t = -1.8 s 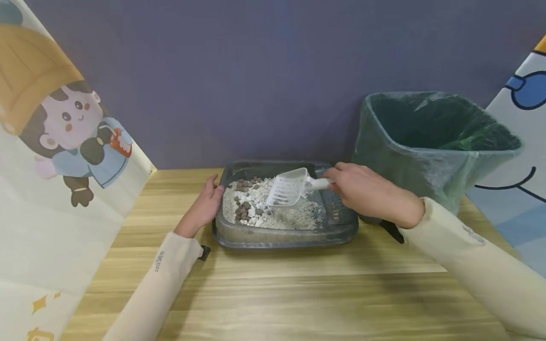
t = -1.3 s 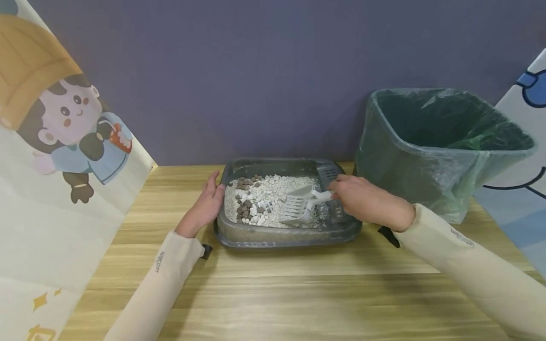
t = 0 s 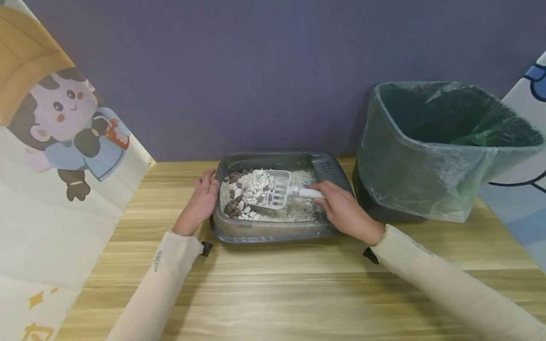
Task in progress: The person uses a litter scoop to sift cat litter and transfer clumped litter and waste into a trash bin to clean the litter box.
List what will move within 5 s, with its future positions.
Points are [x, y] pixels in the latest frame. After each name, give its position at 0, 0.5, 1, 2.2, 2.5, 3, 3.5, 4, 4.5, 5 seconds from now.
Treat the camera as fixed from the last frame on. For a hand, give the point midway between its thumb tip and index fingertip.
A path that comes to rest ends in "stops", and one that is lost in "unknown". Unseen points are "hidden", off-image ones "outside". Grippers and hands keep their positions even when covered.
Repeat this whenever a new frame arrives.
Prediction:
white slotted litter scoop: [282, 190] [276, 185] [278, 180] [285, 177] [285, 177] [285, 176] [284, 179] [289, 178] [283, 181] [283, 182]

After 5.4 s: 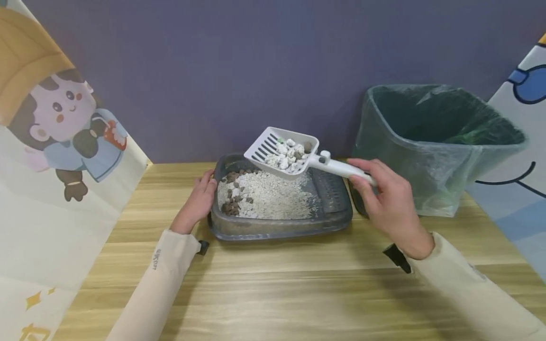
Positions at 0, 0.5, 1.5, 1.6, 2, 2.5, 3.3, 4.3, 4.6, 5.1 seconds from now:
white slotted litter scoop: [300, 157] [410, 96] [467, 101] [467, 104] [468, 101] [428, 90] [292, 197] [265, 201] [262, 192] [263, 177]
right hand: [353, 169] [486, 112] outside outside outside [505, 108] [320, 189] [292, 207] [294, 201] [300, 193]

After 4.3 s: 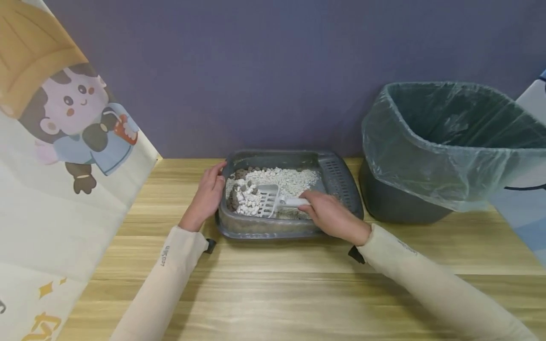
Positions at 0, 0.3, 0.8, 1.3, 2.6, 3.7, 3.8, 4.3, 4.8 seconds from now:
white slotted litter scoop: [272, 201] [270, 192] [272, 177] [278, 167] [277, 178] [277, 176] [278, 176] [286, 170] [359, 119]
right hand: [300, 207] [303, 201] [309, 194] [317, 190] [314, 193] [315, 192] [315, 193] [330, 187] [428, 140]

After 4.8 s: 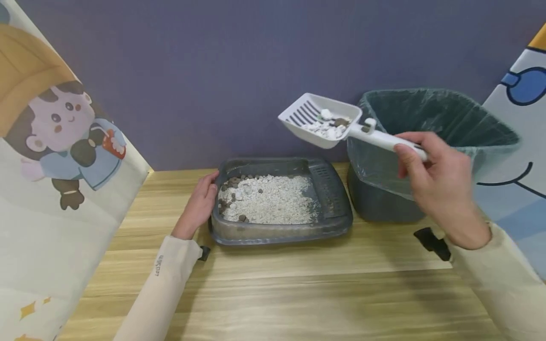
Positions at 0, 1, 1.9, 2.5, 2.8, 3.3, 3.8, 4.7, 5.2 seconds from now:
white slotted litter scoop: [340, 125] [458, 105] [317, 170] [276, 206] [264, 211] [259, 209] [262, 199] [269, 175] [270, 169]
right hand: [402, 142] [536, 113] [363, 168] [297, 199] [291, 216] [287, 213] [295, 207] [304, 194] [306, 193]

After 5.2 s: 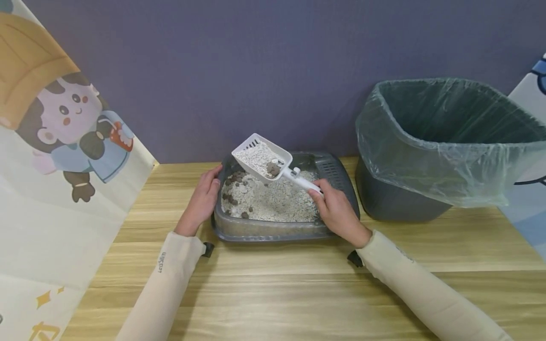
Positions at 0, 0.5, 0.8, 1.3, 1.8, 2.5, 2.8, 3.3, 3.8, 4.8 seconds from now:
white slotted litter scoop: [275, 165] [279, 161] [281, 159] [275, 171] [275, 178] [277, 171] [277, 170] [275, 170] [274, 174] [479, 82]
right hand: [312, 190] [314, 190] [315, 189] [310, 193] [307, 194] [313, 186] [313, 186] [312, 190] [311, 189] outside

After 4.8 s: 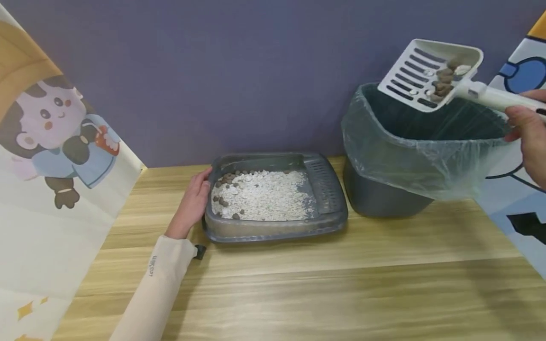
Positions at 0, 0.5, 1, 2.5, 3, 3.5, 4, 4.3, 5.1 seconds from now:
white slotted litter scoop: [452, 83] [463, 87] [330, 147] [269, 202] [251, 202] [248, 201] [247, 200] [254, 193] [267, 168]
right hand: [523, 95] [532, 90] [393, 152] [296, 207] [283, 212] [282, 206] [285, 206] [294, 202] [303, 195]

